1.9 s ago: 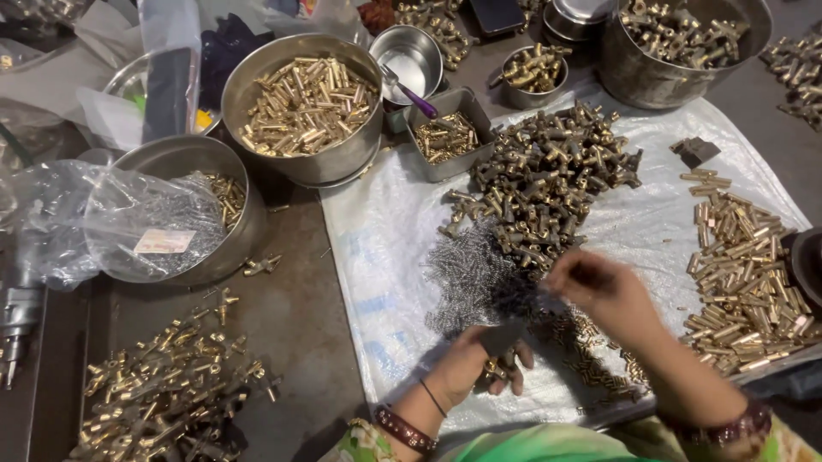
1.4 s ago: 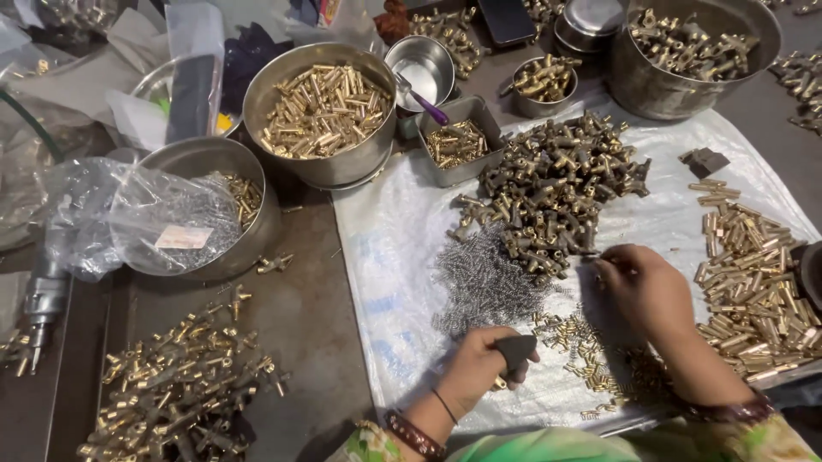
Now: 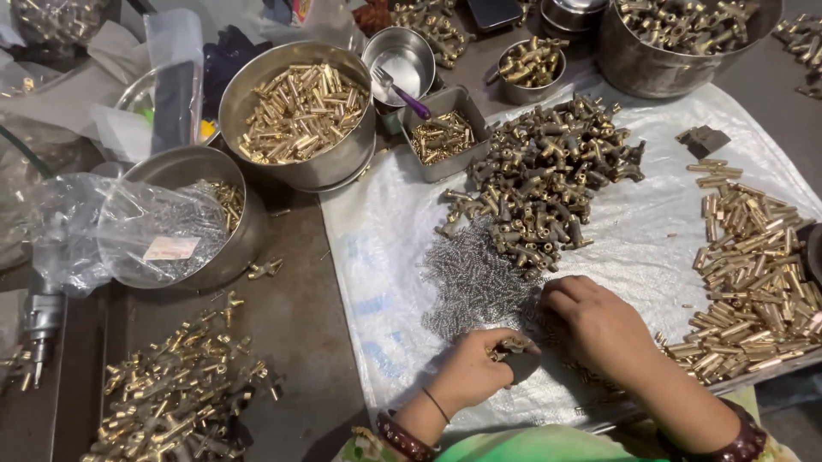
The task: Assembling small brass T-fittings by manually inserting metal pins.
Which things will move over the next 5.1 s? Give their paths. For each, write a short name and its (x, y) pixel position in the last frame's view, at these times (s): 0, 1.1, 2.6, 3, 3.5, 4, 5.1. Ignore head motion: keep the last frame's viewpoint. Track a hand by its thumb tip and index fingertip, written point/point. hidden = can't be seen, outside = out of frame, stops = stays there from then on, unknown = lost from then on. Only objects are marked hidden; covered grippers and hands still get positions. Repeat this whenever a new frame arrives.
dark flat square pad: (520, 366) (514, 358) (513, 359) (517, 354) (515, 363) (494, 350) (475, 318)
brass T-fitting: (511, 346) (513, 339) (508, 343) (507, 339) (503, 347) (488, 375) (480, 360)
left hand: (514, 370)/(537, 352) (511, 364)/(535, 346) (518, 360)/(534, 346) (514, 361)/(527, 348) (512, 362)/(517, 352) (511, 353)/(519, 357) (480, 309)/(499, 330)
right hand: (551, 329)/(542, 302) (564, 304)/(564, 288) (691, 181)/(698, 168) (548, 297)/(534, 281) (523, 343)/(513, 326) (521, 352)/(502, 320) (502, 346)/(499, 330)

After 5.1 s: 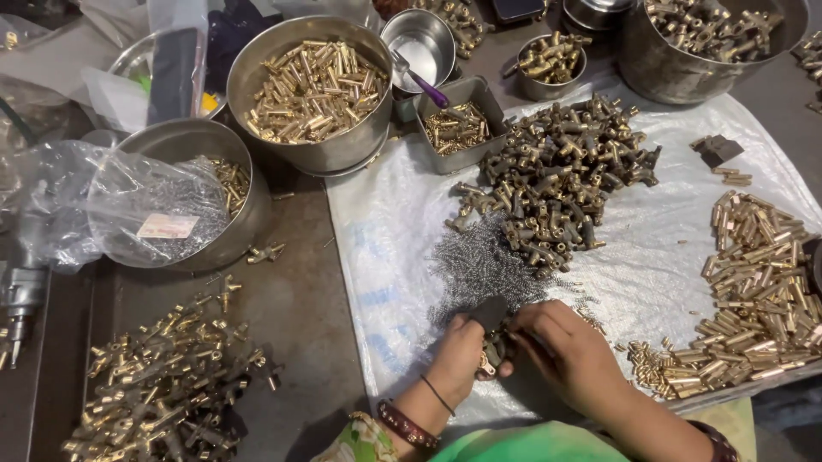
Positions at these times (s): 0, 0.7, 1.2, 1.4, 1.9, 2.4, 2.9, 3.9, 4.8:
dark flat square pad: (488, 313) (498, 321) (513, 329) (519, 333) (537, 344) (508, 346) (504, 345) (533, 366) (532, 363)
brass T-fitting: hidden hidden hidden hidden (520, 329) (495, 331) (494, 331) (531, 346) (532, 338)
left hand: (494, 304)/(511, 326) (501, 319)/(516, 335) (149, 383)/(118, 357) (219, 344)/(205, 299) (525, 349)/(537, 320) (498, 357)/(506, 336) (503, 352)/(513, 333) (538, 366)/(550, 345) (524, 370)/(543, 354)
right hand: (519, 343)/(517, 327) (521, 348)/(522, 336) (622, 264)/(621, 251) (597, 255)/(591, 233) (584, 291)/(584, 275) (542, 345)/(528, 320) (540, 335)/(538, 312) (698, 259)/(716, 251) (558, 319)/(549, 312)

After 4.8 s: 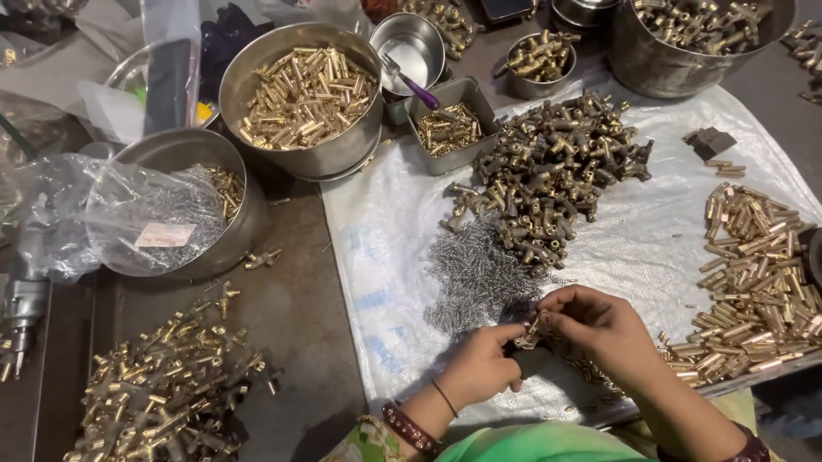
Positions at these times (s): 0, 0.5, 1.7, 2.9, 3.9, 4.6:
dark flat square pad: (529, 362) (521, 365) (493, 311) (499, 318) (510, 336) (516, 350)
brass T-fitting: (528, 338) (524, 340) (505, 335) (502, 343) hidden hidden
brass T-fitting: hidden hidden hidden hidden (529, 255) (533, 343)
left hand: (521, 370)/(539, 353) (525, 368)/(536, 350) (499, 295)/(518, 341) (499, 317)/(510, 336) (510, 341)/(530, 323) (526, 366)/(527, 354)
right hand: (553, 318)/(543, 311) (543, 338)/(528, 327) (543, 325)/(542, 311) (526, 342)/(529, 330) (542, 264)/(551, 254) (540, 306)/(544, 287)

